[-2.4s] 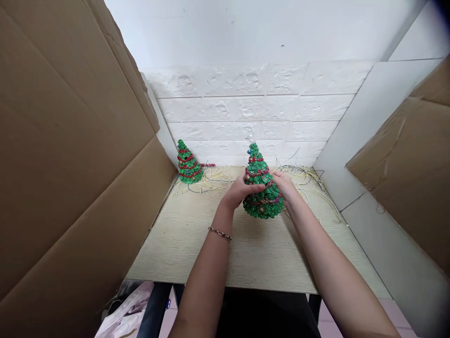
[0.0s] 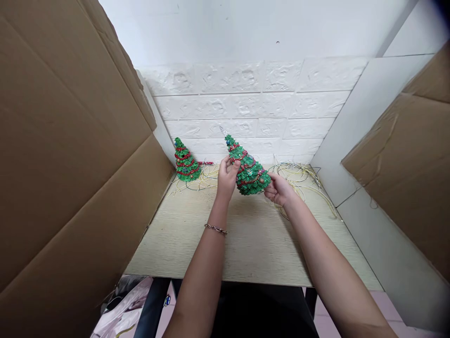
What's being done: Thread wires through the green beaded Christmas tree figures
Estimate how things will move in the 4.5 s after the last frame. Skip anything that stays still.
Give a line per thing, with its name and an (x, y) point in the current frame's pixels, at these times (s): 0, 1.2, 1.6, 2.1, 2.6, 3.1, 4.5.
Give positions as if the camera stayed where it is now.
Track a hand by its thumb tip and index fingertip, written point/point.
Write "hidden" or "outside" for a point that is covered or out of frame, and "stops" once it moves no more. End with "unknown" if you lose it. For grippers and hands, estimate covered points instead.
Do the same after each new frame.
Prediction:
green beaded Christmas tree with silver star: (246, 170) (231, 170) (237, 173) (238, 172) (241, 173) stops
thin yellow wire: (273, 188) (267, 172) (257, 168) (255, 172) stops
left hand: (240, 160)/(235, 155) (226, 158)/(221, 157) (239, 161)/(233, 160) (243, 162)/(236, 161) (246, 163)/(240, 162) stops
right hand: (263, 173)/(268, 180) (272, 166)/(262, 173) (259, 172)/(252, 164) (253, 174)/(249, 171) (254, 174)/(250, 175) (253, 174)/(250, 177) (253, 176)/(252, 180)

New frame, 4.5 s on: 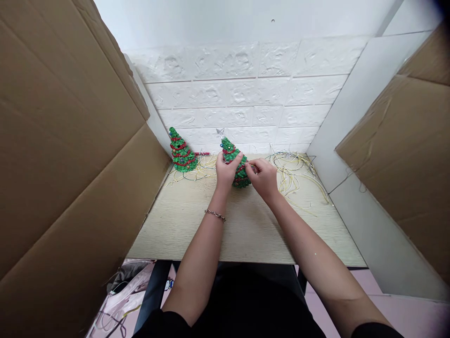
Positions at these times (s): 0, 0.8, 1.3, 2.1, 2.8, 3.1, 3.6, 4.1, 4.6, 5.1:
right hand: (247, 164)/(246, 168) (246, 164)/(245, 168) (246, 164)/(245, 168) (245, 164)/(242, 166) (248, 164)/(241, 165) (247, 165)/(246, 163) (245, 165)/(247, 160) (246, 165)/(244, 167) (246, 165)/(244, 167) (251, 161)/(249, 159)

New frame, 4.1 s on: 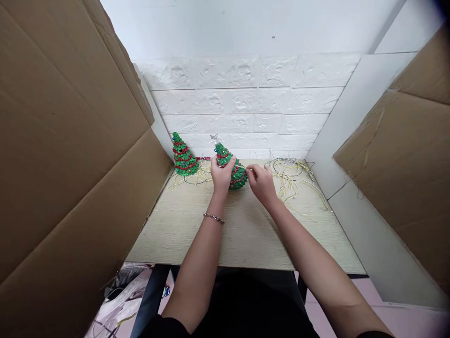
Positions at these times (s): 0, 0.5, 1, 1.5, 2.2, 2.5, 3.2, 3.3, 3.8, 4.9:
green beaded Christmas tree with silver star: (231, 166) (237, 168) (235, 167) (236, 168) (239, 167) (238, 168) (239, 166) (241, 168) (241, 169) (236, 168)
thin yellow wire: (244, 167) (248, 167) (250, 164) (250, 164) (251, 168) (250, 171) (254, 165) (253, 165) (249, 168) (247, 165)
left hand: (235, 156)/(228, 157) (245, 161)/(237, 159) (239, 157)/(232, 157) (239, 157)/(233, 157) (246, 159)/(238, 158) (242, 157)/(235, 157) (246, 158)/(238, 156) (247, 159)/(240, 157) (249, 160)/(242, 159) (240, 158)/(233, 158)
right hand: (247, 170)/(245, 172) (247, 170)/(245, 171) (252, 167)/(250, 164) (257, 164)/(253, 165) (254, 168)/(252, 170) (248, 170)/(247, 166) (254, 166)/(251, 162) (254, 165)/(252, 166) (248, 170)/(249, 174) (250, 168)/(246, 170)

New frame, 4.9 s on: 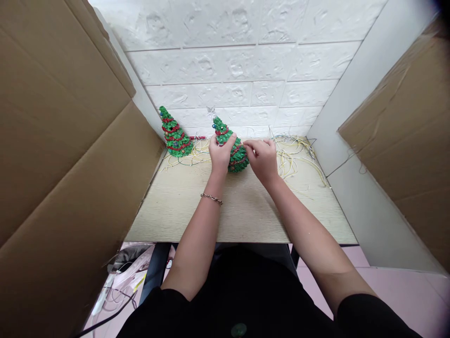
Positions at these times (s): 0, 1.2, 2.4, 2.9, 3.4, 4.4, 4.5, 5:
thin yellow wire: (243, 143) (243, 144) (246, 146) (252, 175) (259, 179) (234, 177) (237, 179) (243, 181)
left hand: (235, 134)/(228, 135) (232, 133)/(225, 134) (244, 137)/(237, 137) (243, 137)/(237, 135) (238, 134)/(230, 133) (211, 130)/(202, 130) (216, 131)/(208, 131) (230, 130)/(221, 129)
right hand: (245, 146)/(241, 148) (245, 147)/(240, 147) (241, 147)/(243, 150) (263, 136)/(256, 142) (265, 141)/(258, 143) (276, 141)/(271, 144) (283, 146)/(283, 152) (285, 165)/(288, 166)

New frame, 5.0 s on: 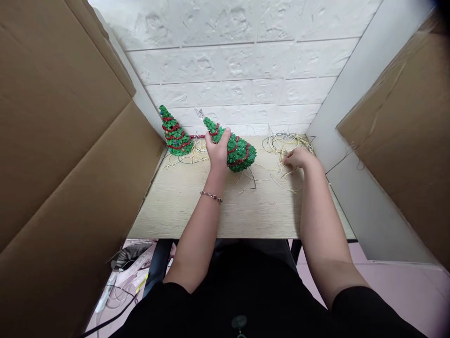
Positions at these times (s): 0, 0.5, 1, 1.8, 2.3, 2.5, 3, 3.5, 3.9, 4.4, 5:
green beaded Christmas tree with silver star: (232, 147) (241, 154) (248, 163) (247, 171) (247, 169) (245, 165) (235, 154) stops
thin yellow wire: (243, 178) (252, 194) (248, 214) (242, 225) (242, 224) (244, 220) (252, 191) stops
thin yellow wire: (285, 160) (286, 130) (260, 149) (260, 138) (273, 137) (279, 150) (261, 136) (254, 142) (255, 144) (254, 143) (251, 146)
left hand: (229, 127)/(220, 127) (237, 132)/(234, 128) (251, 144)/(253, 140) (256, 155)/(259, 153) (253, 152)/(258, 149) (249, 145)/(253, 143) (230, 132)/(229, 134) (226, 129)/(234, 133) stops
right hand: (284, 162)/(286, 163) (285, 122)/(286, 124) (259, 146)/(258, 145) (262, 131)/(257, 130) (288, 125)/(285, 129) (299, 123)/(294, 130) (258, 132)/(250, 136) (248, 140)/(245, 141) (249, 141)/(247, 143) (248, 140)/(246, 144) (245, 144)/(243, 148)

